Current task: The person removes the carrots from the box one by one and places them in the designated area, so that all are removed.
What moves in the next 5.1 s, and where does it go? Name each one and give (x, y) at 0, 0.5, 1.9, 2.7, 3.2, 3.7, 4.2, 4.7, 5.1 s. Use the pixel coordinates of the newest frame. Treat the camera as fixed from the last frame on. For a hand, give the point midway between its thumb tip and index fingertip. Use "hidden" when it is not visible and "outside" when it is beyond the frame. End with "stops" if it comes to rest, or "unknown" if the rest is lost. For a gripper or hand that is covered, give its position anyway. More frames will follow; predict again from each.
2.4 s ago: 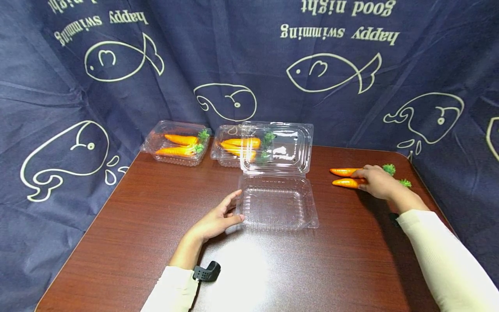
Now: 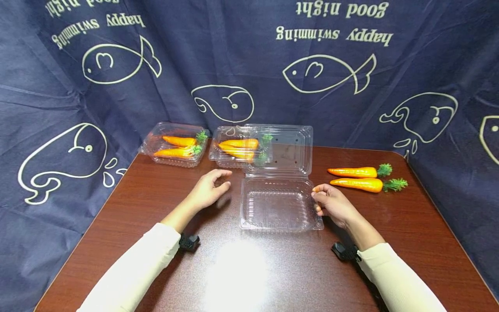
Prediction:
empty clear plastic clamshell box: (278, 182) (284, 182) (293, 188) (292, 182) (291, 179) (291, 179) (289, 178) (285, 178) (280, 176)
clear plastic clamshell box with carrots: (237, 147) (238, 147) (224, 148) (222, 156) (222, 162) (222, 166) (218, 173) (209, 185) (203, 195)
orange toy carrot with green leaves: (243, 144) (243, 144) (229, 144) (228, 152) (229, 157) (229, 162) (225, 169) (218, 179) (213, 189)
left hand: (235, 179) (244, 160) (225, 159) (222, 170) (222, 177) (221, 182) (215, 190) (202, 201) (195, 209)
right hand: (317, 195) (322, 197) (332, 195) (331, 186) (330, 183) (329, 182) (326, 181) (323, 180) (318, 179)

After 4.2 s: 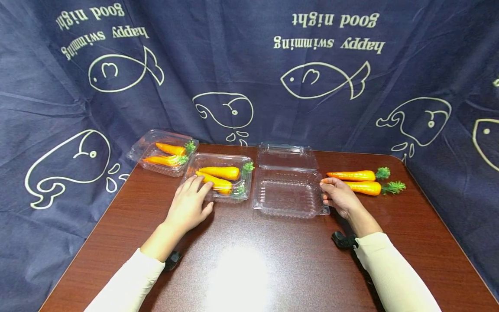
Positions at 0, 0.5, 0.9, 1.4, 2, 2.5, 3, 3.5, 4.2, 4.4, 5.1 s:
empty clear plastic clamshell box: (288, 182) (284, 181) (279, 180) (272, 179) (269, 178) (264, 178) (256, 178) (250, 176) (234, 174) (228, 173) (218, 174)
clear plastic clamshell box with carrots: (218, 177) (210, 188) (204, 198) (198, 208) (191, 217) (187, 222) (190, 225) (207, 230) (226, 234) (230, 234) (235, 236)
orange toy carrot with green leaves: (225, 172) (218, 182) (213, 192) (209, 201) (202, 209) (200, 213) (202, 216) (218, 219) (232, 222) (235, 222) (241, 223)
left hand: (215, 194) (203, 204) (196, 213) (190, 223) (180, 236) (174, 243) (179, 244) (199, 251) (219, 257) (222, 256) (230, 259)
right hand: (325, 184) (322, 183) (316, 182) (310, 181) (306, 180) (301, 179) (292, 178) (284, 174) (268, 172) (263, 172) (252, 172)

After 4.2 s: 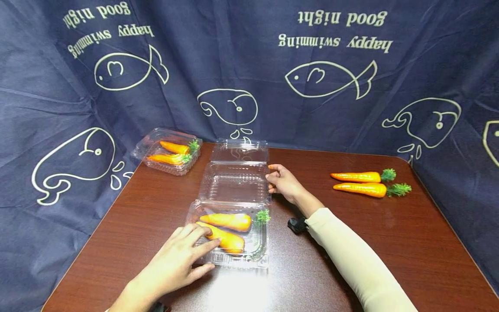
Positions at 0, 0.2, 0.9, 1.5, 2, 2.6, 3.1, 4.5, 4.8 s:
empty clear plastic clamshell box: (237, 173) (231, 172) (221, 173) (222, 175) (219, 177) stops
clear plastic clamshell box with carrots: (228, 233) (232, 234) (238, 235) (254, 239) (270, 243) (287, 242) (299, 239) (285, 216) (287, 214)
orange toy carrot with green leaves: (235, 222) (238, 221) (244, 222) (259, 227) (273, 230) (289, 229) (300, 227) (287, 209) (289, 206)
left hand: (221, 256) (225, 256) (232, 258) (248, 263) (264, 267) (281, 268) (292, 264) (251, 229) (255, 227)
right hand: (271, 172) (266, 171) (256, 171) (261, 174) (288, 180) (312, 208) (324, 213) (313, 195) (315, 192)

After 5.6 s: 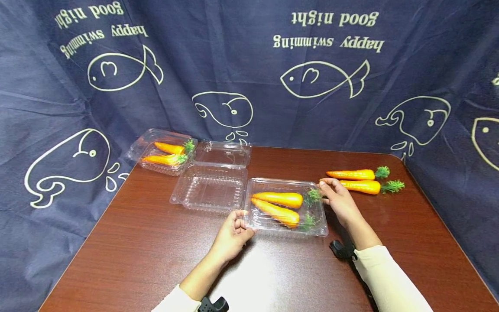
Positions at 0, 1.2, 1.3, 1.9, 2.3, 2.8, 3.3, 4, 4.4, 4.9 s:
right hand: (325, 182) (326, 224) (326, 225) (325, 227) (325, 228) (326, 225) (326, 213) (312, 214) stops

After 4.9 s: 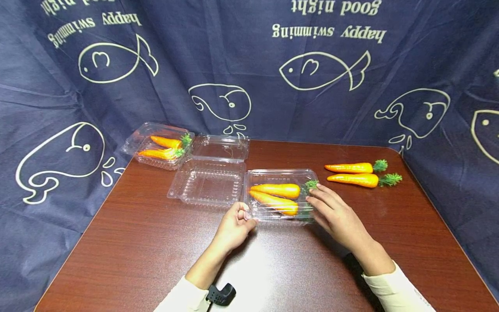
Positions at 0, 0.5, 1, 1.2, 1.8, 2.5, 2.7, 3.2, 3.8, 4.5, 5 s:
clear plastic clamshell box with carrots: (282, 197) (281, 197) (282, 198) (282, 197) (283, 194) (284, 191) (284, 188) (283, 182) (285, 176) (282, 181) (283, 184)
right hand: (314, 207) (313, 207) (314, 206) (313, 205) (319, 197) (320, 169) (321, 160) (323, 146) (319, 142) (316, 155) (313, 160)

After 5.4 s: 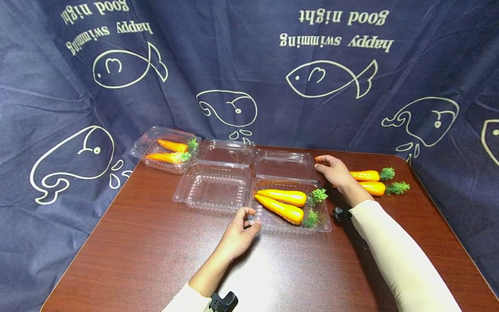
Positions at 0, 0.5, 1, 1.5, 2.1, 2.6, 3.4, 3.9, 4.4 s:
right hand: (320, 163) (309, 164) (291, 182) (285, 189) (282, 196) (282, 198) (282, 198) (283, 195) (283, 193)

